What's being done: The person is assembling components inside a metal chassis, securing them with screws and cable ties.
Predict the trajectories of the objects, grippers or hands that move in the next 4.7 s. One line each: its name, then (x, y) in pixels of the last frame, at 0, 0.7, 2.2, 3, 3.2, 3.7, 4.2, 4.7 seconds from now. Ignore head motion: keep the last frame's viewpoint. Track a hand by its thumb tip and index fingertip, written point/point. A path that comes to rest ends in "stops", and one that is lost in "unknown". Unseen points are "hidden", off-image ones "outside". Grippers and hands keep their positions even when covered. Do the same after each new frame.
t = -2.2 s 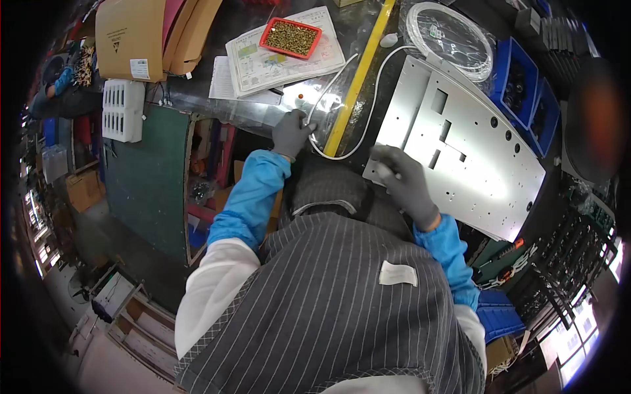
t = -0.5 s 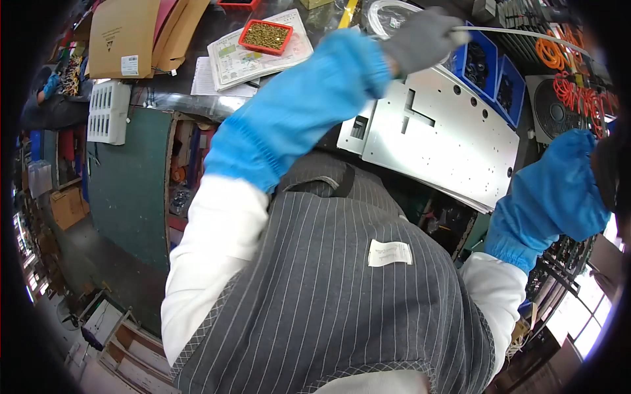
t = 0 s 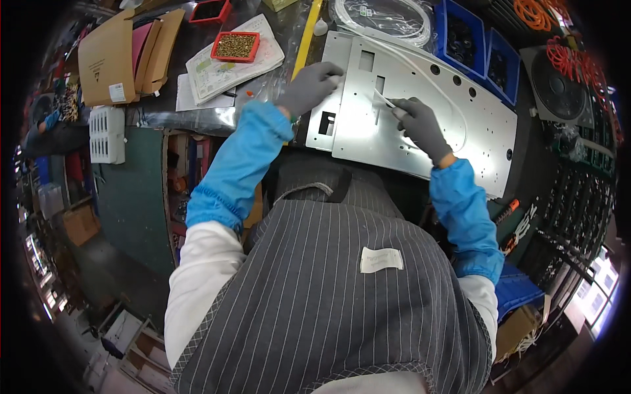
white flexible plastic strip: (449, 100) (435, 87) (442, 84) (440, 78) (438, 78) (437, 85) (439, 82) (450, 59)
left hand: (343, 79)/(345, 73) (353, 64)/(364, 47) (358, 66)/(371, 52) (354, 67)/(365, 57) (354, 67)/(365, 56) (356, 66)/(368, 57) (353, 72)/(369, 58) (341, 79)/(367, 67)
right hand: (398, 108)/(392, 100) (375, 76)/(371, 62) (370, 70)/(366, 61) (366, 74)/(365, 67) (366, 72)/(365, 66) (361, 78)/(364, 69) (363, 78)/(363, 69) (378, 74)/(375, 69)

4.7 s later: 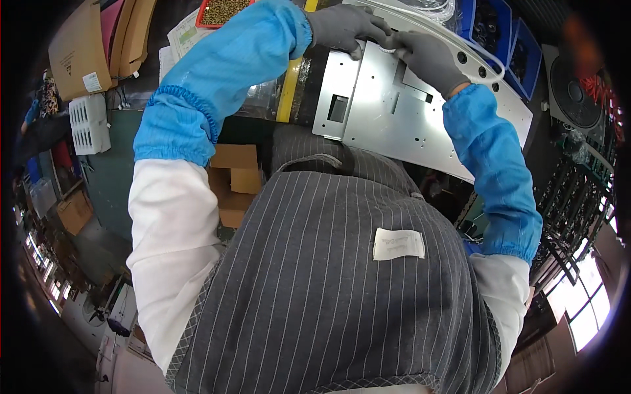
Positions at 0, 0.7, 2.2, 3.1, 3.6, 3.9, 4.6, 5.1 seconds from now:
white flexible plastic strip: (483, 51) (473, 27) (473, 40) (479, 28) hidden hidden hidden (464, 23)
left hand: (353, 52)/(385, 42) (356, 56)/(383, 43) (357, 60)/(386, 47) (373, 61)/(380, 43) (382, 65)/(387, 47) stops
right hand: (399, 52)/(395, 45) (394, 49)/(390, 45) (389, 53)/(384, 48) (392, 47)/(386, 44) (406, 36)/(395, 35) (403, 39)/(397, 39) (400, 41)/(393, 41) (391, 36)/(390, 36)

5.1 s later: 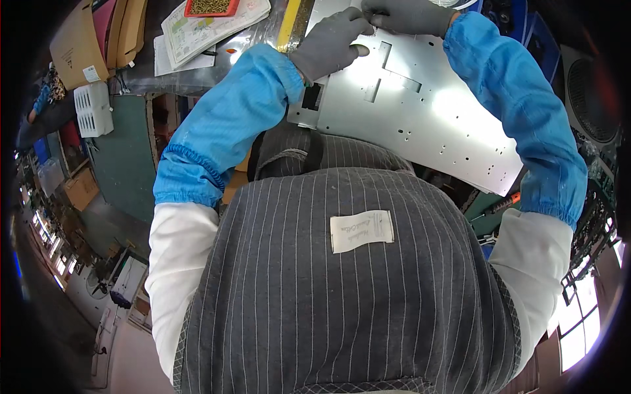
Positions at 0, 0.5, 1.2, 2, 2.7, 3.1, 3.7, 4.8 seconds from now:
white flexible plastic strip: (463, 5) (477, 12) (477, 6) outside outside outside stops
left hand: (367, 50)/(370, 31) (367, 48)/(369, 30) (368, 48)/(370, 30) (367, 53)/(372, 33) (366, 49)/(372, 31) (358, 50)/(368, 36) (352, 58)/(339, 30) (210, 123)/(205, 123)
right hand: (374, 18)/(375, 18) (379, 22)/(375, 18) (379, 19)/(376, 21) (380, 22)/(370, 21) (376, 22)/(372, 16) (409, 98)/(407, 85) (388, 141)/(385, 126) (259, 162)/(260, 159)

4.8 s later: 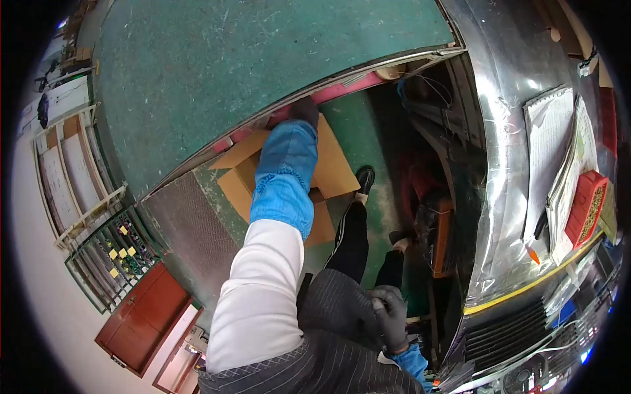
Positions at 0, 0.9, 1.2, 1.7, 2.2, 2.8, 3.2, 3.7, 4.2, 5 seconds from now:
white flexible plastic strip: (568, 327) (568, 327) (568, 327) (568, 327) (563, 310) (566, 311) (560, 313) stops
yellow-handled screwdriver: hidden (367, 211) (446, 367) (515, 366) (520, 352) stops
left hand: (312, 103)/(305, 93) (365, 231)/(361, 227) (427, 376)/(436, 362) (527, 357)/(534, 346) (525, 335)/(532, 326) stops
right hand: (375, 302)/(375, 294) (380, 321)/(389, 304) (435, 383)/(447, 368) (505, 372)/(519, 364) (513, 357)/(524, 350) (518, 358)/(525, 351) (520, 355)/(527, 348) (518, 356)/(528, 349) (516, 360)/(528, 350) (513, 362)/(525, 352)

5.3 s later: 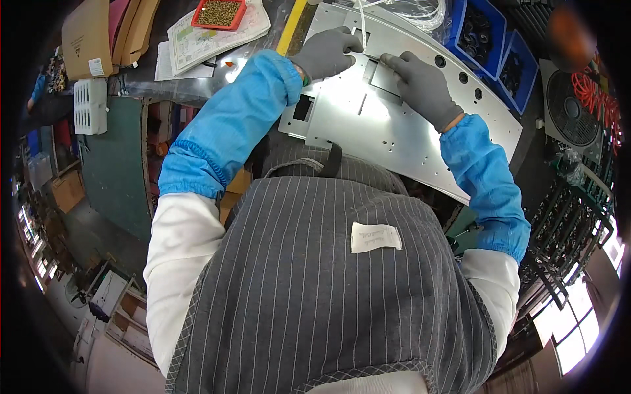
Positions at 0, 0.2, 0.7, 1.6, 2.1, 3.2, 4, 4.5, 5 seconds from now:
yellow-handled screwdriver: (383, 64) (385, 64) (389, 53) (372, 55) (410, 41) (376, 52) (376, 50) (369, 46) hidden
left hand: (352, 58)/(356, 47) (351, 59)/(355, 48) (353, 59)/(356, 49) (349, 61)/(353, 50) (350, 64)/(353, 51) (363, 68)/(356, 49) stops
right hand: (403, 76)/(385, 57) (400, 76)/(385, 58) (400, 54)/(384, 46) (398, 65)/(381, 52) (423, 55)/(402, 45) (396, 54)/(385, 49) (395, 48)/(383, 43) (386, 37)/(382, 37) (367, 65)/(364, 55)

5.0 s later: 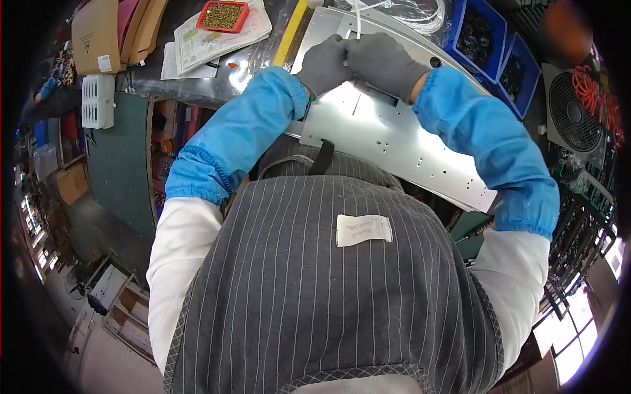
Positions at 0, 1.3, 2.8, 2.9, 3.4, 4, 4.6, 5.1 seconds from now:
white flexible plastic strip: (357, 12) outside hidden hidden hidden hidden hidden hidden
right hand: (363, 68)/(360, 58) (354, 55)/(349, 54) (363, 46)/(356, 45) (369, 45)/(360, 46) (367, 46)/(361, 46) (363, 48)/(360, 45) (362, 45)/(350, 43) (367, 47)/(354, 44)

